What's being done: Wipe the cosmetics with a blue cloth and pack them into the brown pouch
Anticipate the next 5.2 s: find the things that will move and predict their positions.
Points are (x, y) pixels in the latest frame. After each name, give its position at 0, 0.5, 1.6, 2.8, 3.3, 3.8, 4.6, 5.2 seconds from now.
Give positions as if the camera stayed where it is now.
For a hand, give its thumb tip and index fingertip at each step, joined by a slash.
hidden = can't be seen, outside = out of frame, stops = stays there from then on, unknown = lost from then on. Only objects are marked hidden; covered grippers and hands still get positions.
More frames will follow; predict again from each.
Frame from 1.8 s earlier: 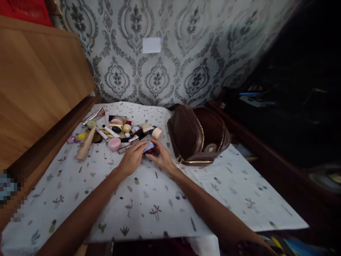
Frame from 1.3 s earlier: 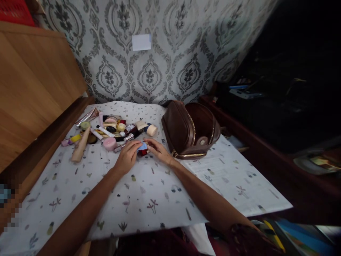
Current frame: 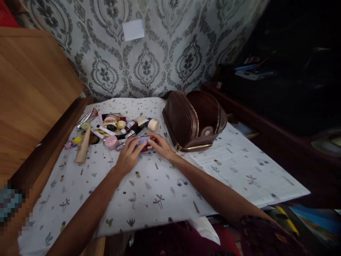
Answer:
blue cloth: (142, 142) (135, 143) (139, 146) (142, 146) (142, 144) (143, 144) (144, 143) (143, 141)
red jar with rose-gold lid: (145, 146) (141, 144) (146, 143) (149, 145) (149, 143) (151, 145) (152, 141) (150, 143)
left hand: (135, 149)/(148, 141) (131, 146)/(139, 138) (135, 150)/(143, 142) (136, 152)/(146, 144) (136, 152)/(145, 143) (136, 153)/(147, 144) (139, 154)/(149, 144) (139, 153)/(145, 143)
right hand: (148, 140)/(145, 137) (146, 149)/(145, 134) (147, 146)/(150, 135) (150, 139)/(153, 139) (149, 143)/(151, 133) (151, 139)/(154, 140) (153, 135)/(154, 140) (153, 136)/(149, 144)

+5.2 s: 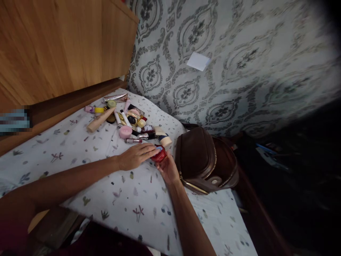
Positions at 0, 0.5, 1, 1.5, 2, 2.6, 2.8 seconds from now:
blue cloth: (159, 149) (144, 154) (144, 156) (153, 154) (159, 160) (152, 161) (161, 167)
red jar with rose-gold lid: (159, 154) (155, 151) (158, 153) (155, 156) (155, 156) (164, 152) (175, 151)
left hand: (147, 156)/(160, 152) (146, 152)/(153, 146) (147, 150)/(152, 146) (145, 152)/(156, 149) (146, 157)/(162, 154) (153, 149)/(152, 142) (162, 151)/(159, 139)
right hand: (167, 150)/(157, 153) (155, 154)/(161, 146) (152, 156)/(160, 149) (148, 158)/(156, 147) (148, 158)/(154, 146) (157, 152)/(163, 146) (170, 150)/(174, 145)

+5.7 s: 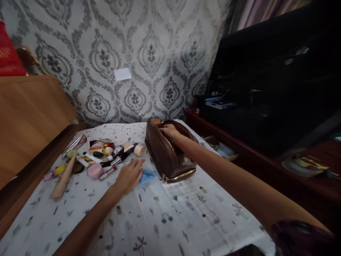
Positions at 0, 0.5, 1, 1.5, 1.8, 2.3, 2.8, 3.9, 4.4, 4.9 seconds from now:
blue cloth: (147, 176) (127, 176) stops
small round cream-colored jar: (108, 151) (108, 151) (108, 151) (108, 151) (108, 151) (108, 151) (108, 151) (108, 151) (114, 154) (120, 159)
left hand: (141, 169)/(144, 163) (136, 173)/(137, 172) (138, 175)/(137, 175) (136, 174)/(137, 175) (135, 173)/(136, 175) (112, 161)/(111, 159) (111, 160)/(111, 156) (111, 157)/(109, 158) (111, 157)/(110, 154) (111, 146)/(110, 145)
right hand: (159, 126)/(158, 127) (132, 158)/(128, 151) (137, 157)/(137, 146) (135, 157)/(134, 148) (135, 157)/(135, 147) (136, 157)/(136, 146) (136, 157)/(135, 146) (136, 157)/(135, 146) (135, 157)/(135, 146) (133, 157)/(132, 147)

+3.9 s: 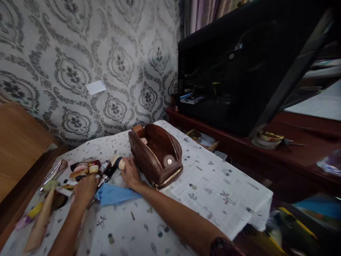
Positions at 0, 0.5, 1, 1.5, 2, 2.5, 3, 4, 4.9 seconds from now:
blue cloth: (115, 194) (115, 194) (115, 194) (115, 194) (116, 187) (102, 189) (123, 195) (124, 199) (120, 196)
amber bottle with white cap: (104, 169) (104, 169) (98, 165) (113, 168) (130, 153) (117, 180) (122, 178) (129, 175) (127, 179)
small round cream-colored jar: (94, 169) (99, 173) (118, 172) stops
left hand: (97, 177)/(95, 179) (97, 177)/(95, 174) (93, 166)/(92, 165) (101, 174)/(100, 170) (118, 190)/(125, 177) (96, 183)/(94, 171) (115, 201)/(123, 191) (115, 206)/(125, 193) (110, 202)/(119, 191)
right hand: (123, 170)/(121, 159) (122, 170)/(121, 159) (120, 171)/(117, 160) (113, 174)/(113, 160) (120, 162)/(125, 156) (111, 182)/(113, 174) (121, 175)/(119, 180) (126, 172)/(121, 180) (124, 173)/(122, 177)

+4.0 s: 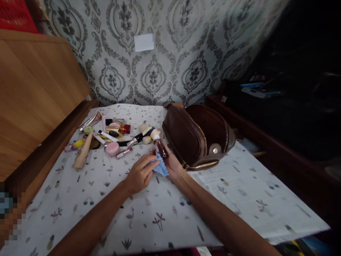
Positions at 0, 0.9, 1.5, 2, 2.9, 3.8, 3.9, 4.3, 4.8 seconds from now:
blue cloth: (160, 166) (155, 161) (144, 157) (148, 163) (141, 156) (200, 146) (200, 146) stops
amber bottle with white cap: (160, 147) (158, 149) (153, 158) (155, 151) (148, 149) hidden hidden hidden hidden
left hand: (150, 167)/(163, 161) (145, 163)/(156, 157) (141, 155)/(145, 150) (147, 155)/(150, 157) (148, 155)/(142, 150) (188, 145)/(203, 133) (189, 145)/(204, 133) stops
right hand: (161, 143)/(155, 149) (160, 143)/(156, 146) (153, 149)/(149, 151) (157, 148)/(154, 145) (161, 146)/(160, 145) (197, 105)/(193, 105) (196, 105)/(192, 105) (191, 108)/(186, 109) (187, 112)/(183, 111)

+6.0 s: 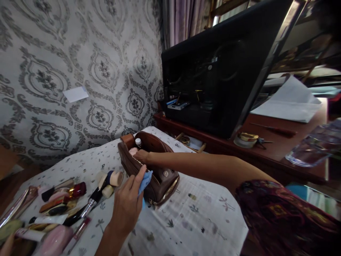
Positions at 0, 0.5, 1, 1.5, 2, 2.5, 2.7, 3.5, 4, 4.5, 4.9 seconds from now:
blue cloth: (145, 182) (144, 181) (144, 181) (107, 219) (87, 207) (86, 212) (87, 212) (98, 240) (115, 222) (107, 220) (117, 219)
amber perfume bottle with red cap: (76, 191) (76, 191) (76, 191) (76, 191) (77, 187) (91, 184) (90, 186) (114, 209) (115, 210) (115, 210) (112, 206)
left hand: (139, 185)/(144, 166) (138, 185)/(144, 166) (135, 189)/(140, 167) (101, 212)/(99, 211) (69, 193)/(74, 188) (86, 187)/(87, 184) (91, 188)/(89, 183) (108, 246)/(99, 218) (107, 225)/(113, 209) (113, 217)/(100, 225) (112, 225)/(110, 218)

